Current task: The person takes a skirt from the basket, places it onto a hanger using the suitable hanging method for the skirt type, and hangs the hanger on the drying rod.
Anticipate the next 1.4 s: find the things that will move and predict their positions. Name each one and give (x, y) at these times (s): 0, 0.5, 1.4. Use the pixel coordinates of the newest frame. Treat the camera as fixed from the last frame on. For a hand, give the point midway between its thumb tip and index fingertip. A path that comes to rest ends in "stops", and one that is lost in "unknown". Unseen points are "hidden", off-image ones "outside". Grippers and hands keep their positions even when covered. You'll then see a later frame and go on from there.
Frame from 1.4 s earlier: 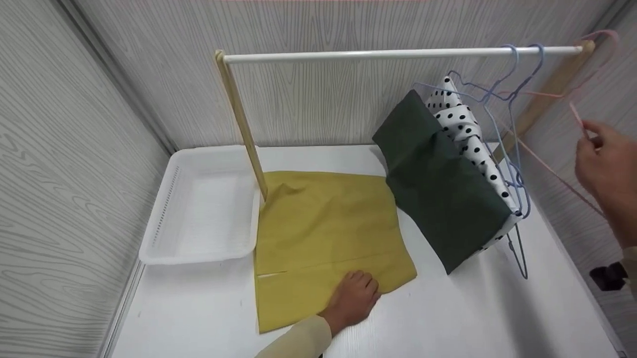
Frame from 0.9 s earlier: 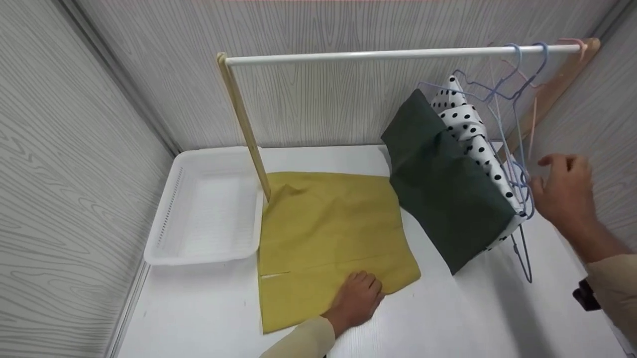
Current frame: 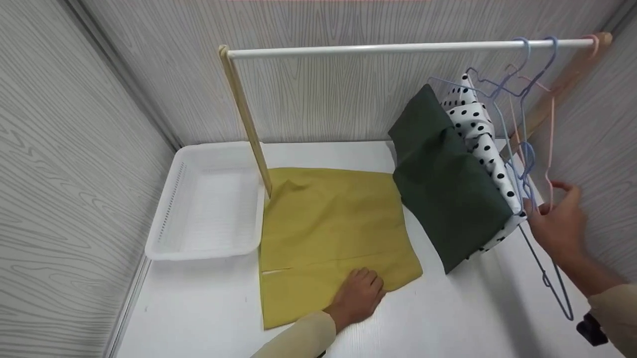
blue wire hanger: (533, 214) (559, 193) (572, 203)
right hand: (533, 186) (554, 173) (568, 197)

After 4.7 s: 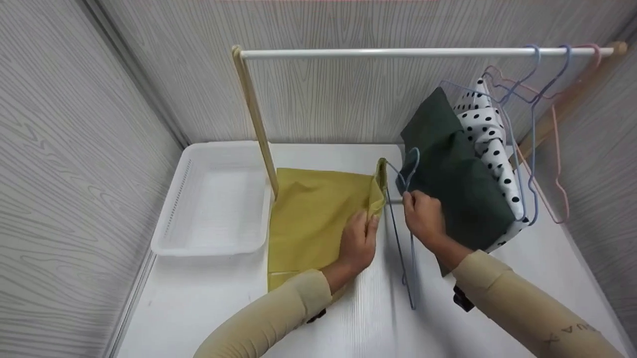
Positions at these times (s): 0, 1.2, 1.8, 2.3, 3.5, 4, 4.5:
mustard yellow skirt: (320, 224) (339, 238) (335, 235) (335, 235) (335, 235) (353, 229) hidden
blue wire hanger: (407, 204) (386, 219) (379, 229) (376, 232) (343, 224) (358, 199) hidden
left hand: (371, 215) (375, 240) (374, 202) (376, 220) (345, 207) (356, 159) unknown
right hand: (402, 191) (380, 220) (381, 229) (391, 239) (392, 240) (369, 228) unknown

